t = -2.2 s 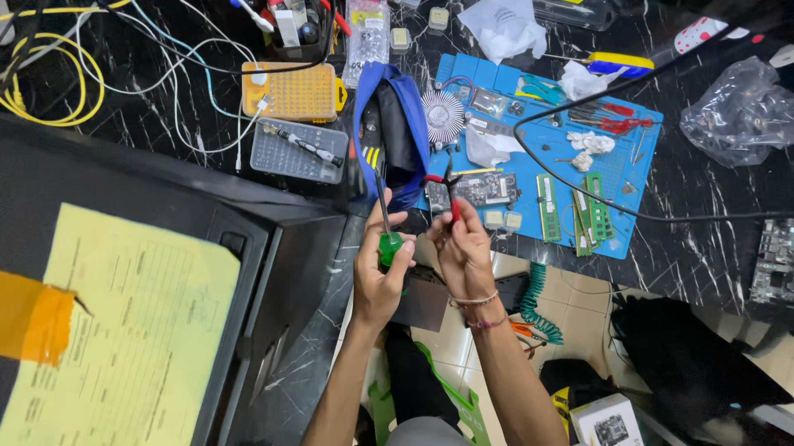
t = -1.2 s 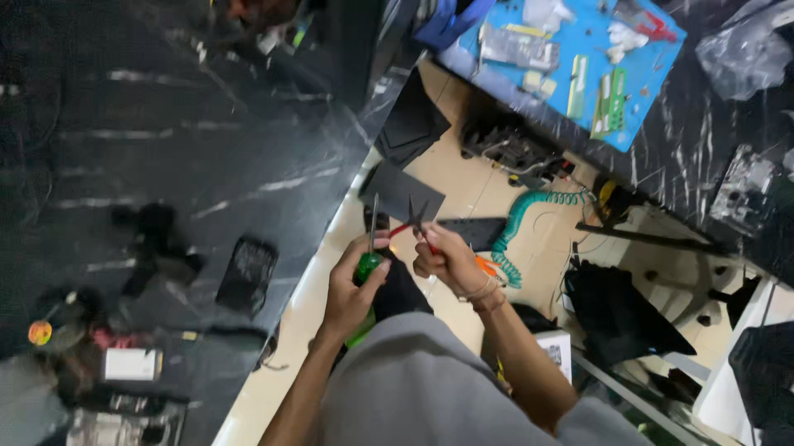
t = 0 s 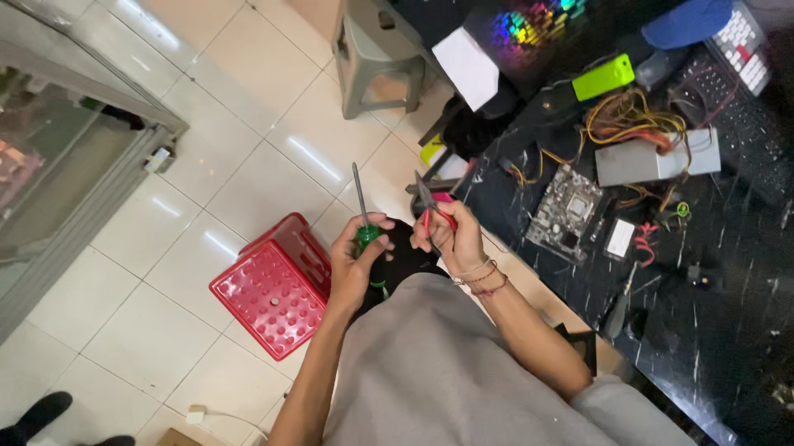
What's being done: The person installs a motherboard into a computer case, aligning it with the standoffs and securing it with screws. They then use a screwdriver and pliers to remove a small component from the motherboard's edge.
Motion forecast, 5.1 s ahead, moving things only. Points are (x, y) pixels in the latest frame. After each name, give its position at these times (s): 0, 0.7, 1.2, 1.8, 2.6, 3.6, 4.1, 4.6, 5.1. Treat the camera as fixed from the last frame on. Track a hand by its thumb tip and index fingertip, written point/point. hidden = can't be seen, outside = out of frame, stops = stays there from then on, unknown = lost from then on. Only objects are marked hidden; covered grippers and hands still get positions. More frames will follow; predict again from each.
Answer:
green and black screwdriver: (367, 230) outside outside outside outside outside outside outside outside
red-handled pliers: (432, 208) outside outside outside outside outside outside outside outside
left hand: (386, 237)/(385, 217) outside outside outside outside outside outside outside outside
right hand: (442, 199)/(437, 231) outside outside outside outside outside outside outside outside

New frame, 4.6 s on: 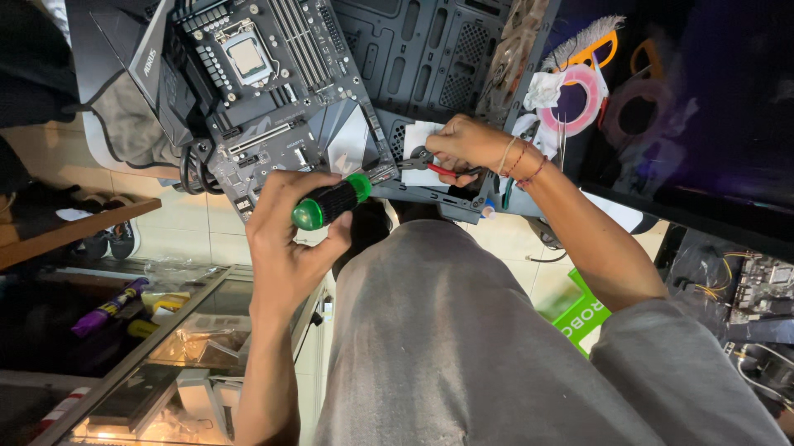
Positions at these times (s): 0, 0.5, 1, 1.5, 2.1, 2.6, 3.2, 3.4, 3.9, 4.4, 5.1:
green and black screwdriver: (352, 190) (354, 188) (355, 188) (381, 185) (383, 170) (385, 188) (365, 175) (358, 178) (371, 196) (380, 199) (399, 198)
left hand: (347, 209)/(335, 179) (348, 206)/(341, 175) (351, 208)/(344, 178) (390, 202)/(393, 162) (387, 190)/(387, 149) (413, 194)/(399, 172) (370, 189)/(354, 169) (359, 193)/(338, 173) (386, 200)/(404, 172) (410, 201)/(415, 182) (428, 208)/(421, 162)
right hand: (417, 151)/(447, 161) (419, 151)/(450, 160) (419, 151)/(449, 161) (421, 147)/(447, 159) (434, 150)/(460, 149) (435, 149)/(460, 154) (430, 151)/(456, 154) (430, 148)/(454, 154) (433, 148)/(459, 152) (430, 145)/(457, 158) (425, 146)/(455, 160)

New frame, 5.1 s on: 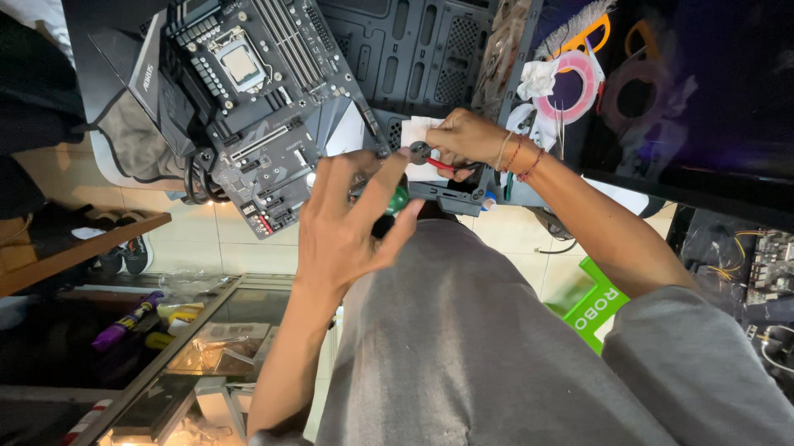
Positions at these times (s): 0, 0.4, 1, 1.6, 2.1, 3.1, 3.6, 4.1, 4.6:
green and black screwdriver: (391, 191) (373, 178) (384, 172) (372, 174) (367, 172) (335, 152) (378, 154) stops
left hand: (421, 199)/(410, 154) (390, 200)/(413, 174) (386, 194)/(402, 157) (388, 186)/(387, 151) (350, 206)/(380, 154) (346, 144)/(351, 114) (380, 170)/(388, 165) (380, 171)/(383, 163) (381, 169)/(383, 159)

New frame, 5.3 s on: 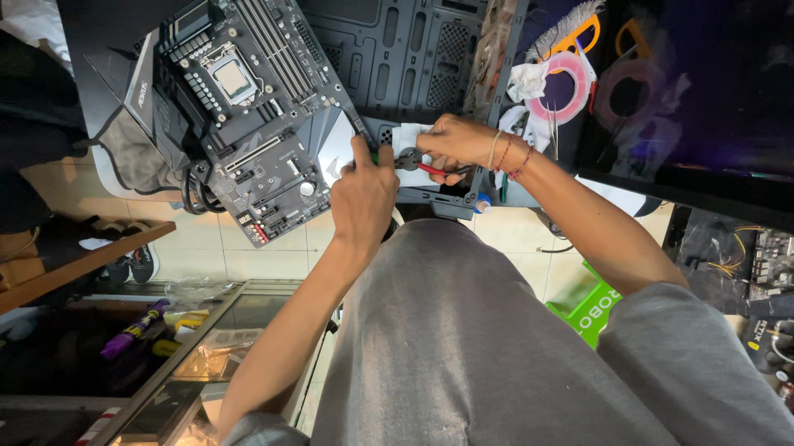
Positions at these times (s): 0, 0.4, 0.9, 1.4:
green and black screwdriver: (373, 159) (374, 159) (373, 159) (347, 161)

